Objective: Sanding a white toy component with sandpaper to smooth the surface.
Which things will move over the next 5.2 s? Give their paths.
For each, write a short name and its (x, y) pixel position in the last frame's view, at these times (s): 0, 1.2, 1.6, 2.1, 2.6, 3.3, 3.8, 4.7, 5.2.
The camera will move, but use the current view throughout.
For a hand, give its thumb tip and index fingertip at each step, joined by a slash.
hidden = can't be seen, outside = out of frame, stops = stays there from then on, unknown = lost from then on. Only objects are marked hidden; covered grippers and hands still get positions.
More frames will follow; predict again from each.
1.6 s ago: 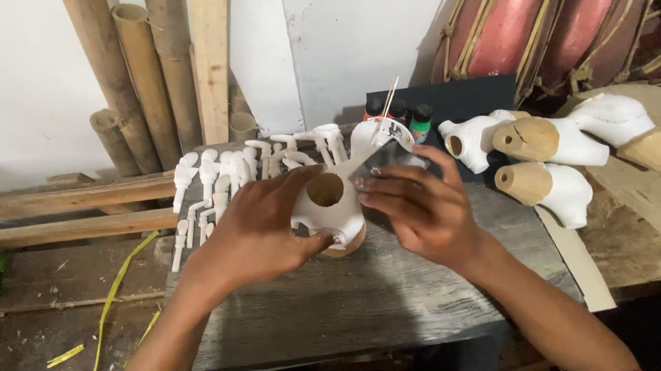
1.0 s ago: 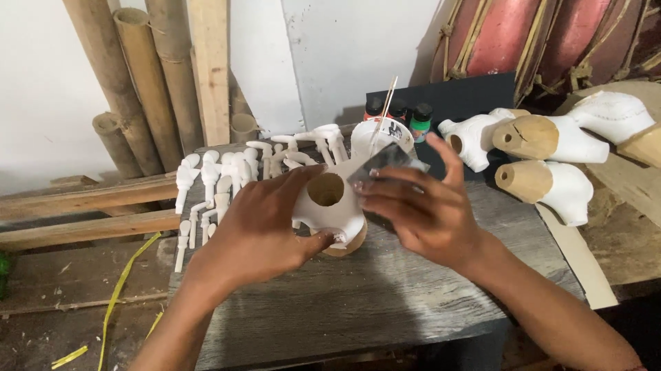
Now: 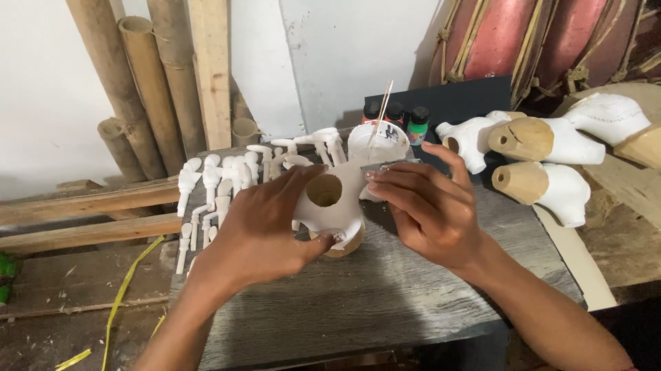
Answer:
dark gray sandpaper piece: (385, 188) (391, 172) (368, 178) (357, 204) (360, 228) (341, 237) (340, 236) (347, 230) (345, 238)
left hand: (331, 234)/(323, 164) (343, 203)/(339, 170) (313, 212)/(334, 179) (315, 223)/(327, 167) (314, 226)/(327, 171) (321, 220)/(329, 174) stops
right hand: (391, 184)/(374, 188) (402, 180)/(406, 166) (381, 194)/(372, 187) (359, 239)/(344, 225) (341, 279)/(327, 268) (337, 287)/(324, 276) (328, 281)/(322, 277) (328, 288)/(322, 275) (326, 292)/(318, 277)

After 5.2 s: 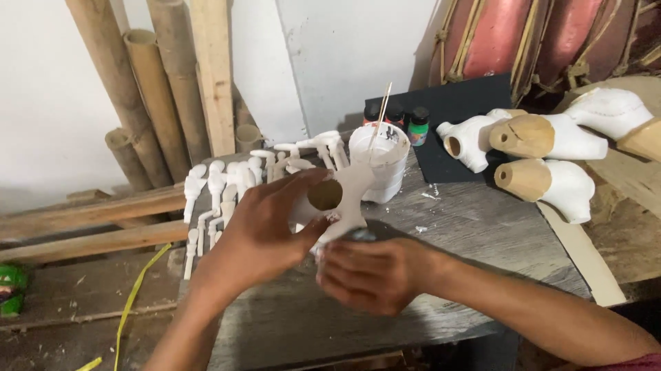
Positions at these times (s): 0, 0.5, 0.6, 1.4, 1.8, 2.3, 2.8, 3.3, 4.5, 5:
dark gray sandpaper piece: (349, 238) (354, 232) (358, 232) (352, 244) (356, 220) (354, 223) (355, 229) (363, 229) (374, 216) (376, 211)
left hand: (327, 222)/(330, 172) (330, 223)/(333, 172) (330, 223)/(333, 174) (328, 225)/(333, 173) (327, 225)/(334, 173) (323, 223)/(331, 174) (323, 226)/(329, 173) (324, 226)/(331, 174) (336, 249)/(329, 178) (338, 238)/(332, 175)
right hand: (332, 291)/(324, 276) (335, 291)/(324, 277) (336, 292)/(328, 278) (340, 290)/(329, 279) (358, 276)/(338, 261) (333, 284)/(325, 271) (332, 284)/(325, 272) (338, 276)/(338, 272) (391, 233)/(392, 231) (395, 220)/(394, 220)

